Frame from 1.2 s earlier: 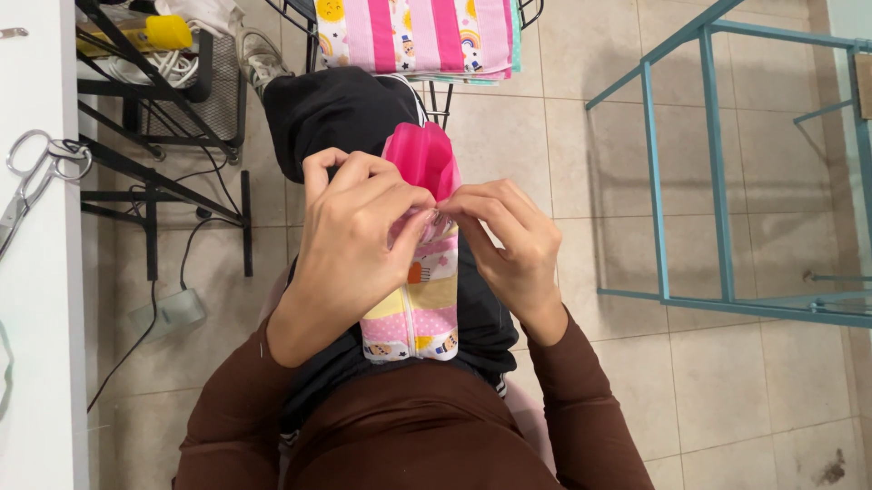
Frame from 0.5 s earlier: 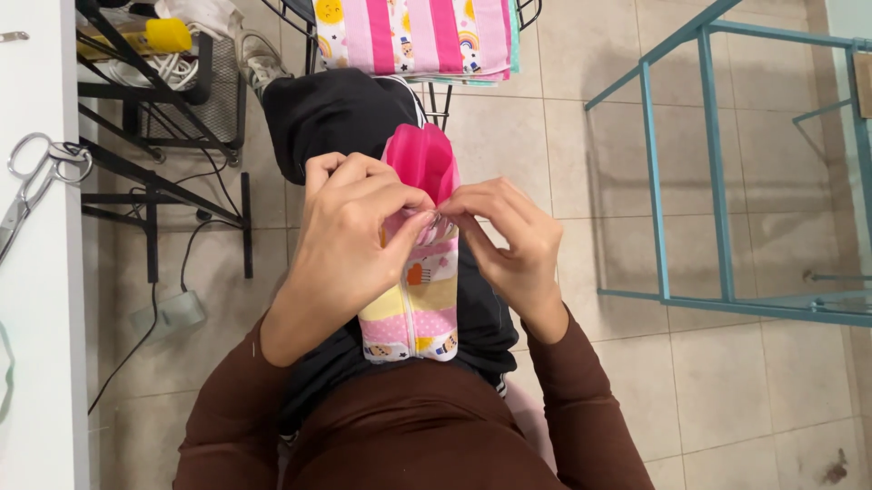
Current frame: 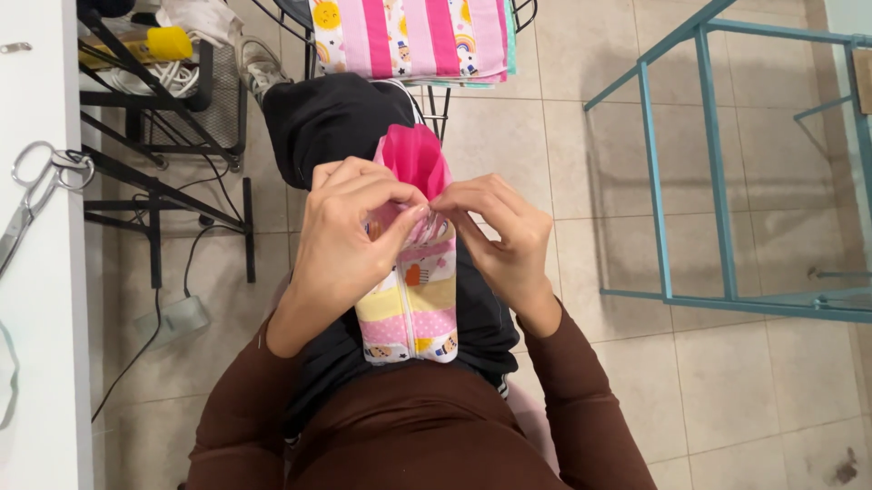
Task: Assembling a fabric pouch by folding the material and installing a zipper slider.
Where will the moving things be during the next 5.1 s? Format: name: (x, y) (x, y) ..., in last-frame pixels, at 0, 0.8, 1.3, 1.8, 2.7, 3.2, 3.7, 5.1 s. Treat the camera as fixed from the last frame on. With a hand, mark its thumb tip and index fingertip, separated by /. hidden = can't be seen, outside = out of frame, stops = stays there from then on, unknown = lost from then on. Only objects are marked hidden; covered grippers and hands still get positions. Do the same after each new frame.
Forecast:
pink patterned fabric pouch: (411, 248) (424, 251) (416, 236) (412, 215) (412, 213) (416, 211) (415, 211) (414, 220)
small metal zipper slider: (431, 208) (445, 209) (442, 202) (443, 211) (440, 213) (441, 210) (437, 207) (443, 253)
left hand: (424, 209)/(424, 211) (434, 205)/(431, 207) (432, 205)/(432, 200) (430, 207)/(431, 203) (426, 196)/(426, 209) (426, 200)/(427, 208) (428, 193)/(424, 207) (431, 233)/(434, 239)
right hand: (441, 202)/(435, 207) (463, 233)/(471, 228) (448, 196)/(450, 193) (451, 200)/(447, 204) (450, 203)/(446, 214) (451, 203)/(448, 212) (448, 196)/(447, 207) (438, 256)/(438, 257)

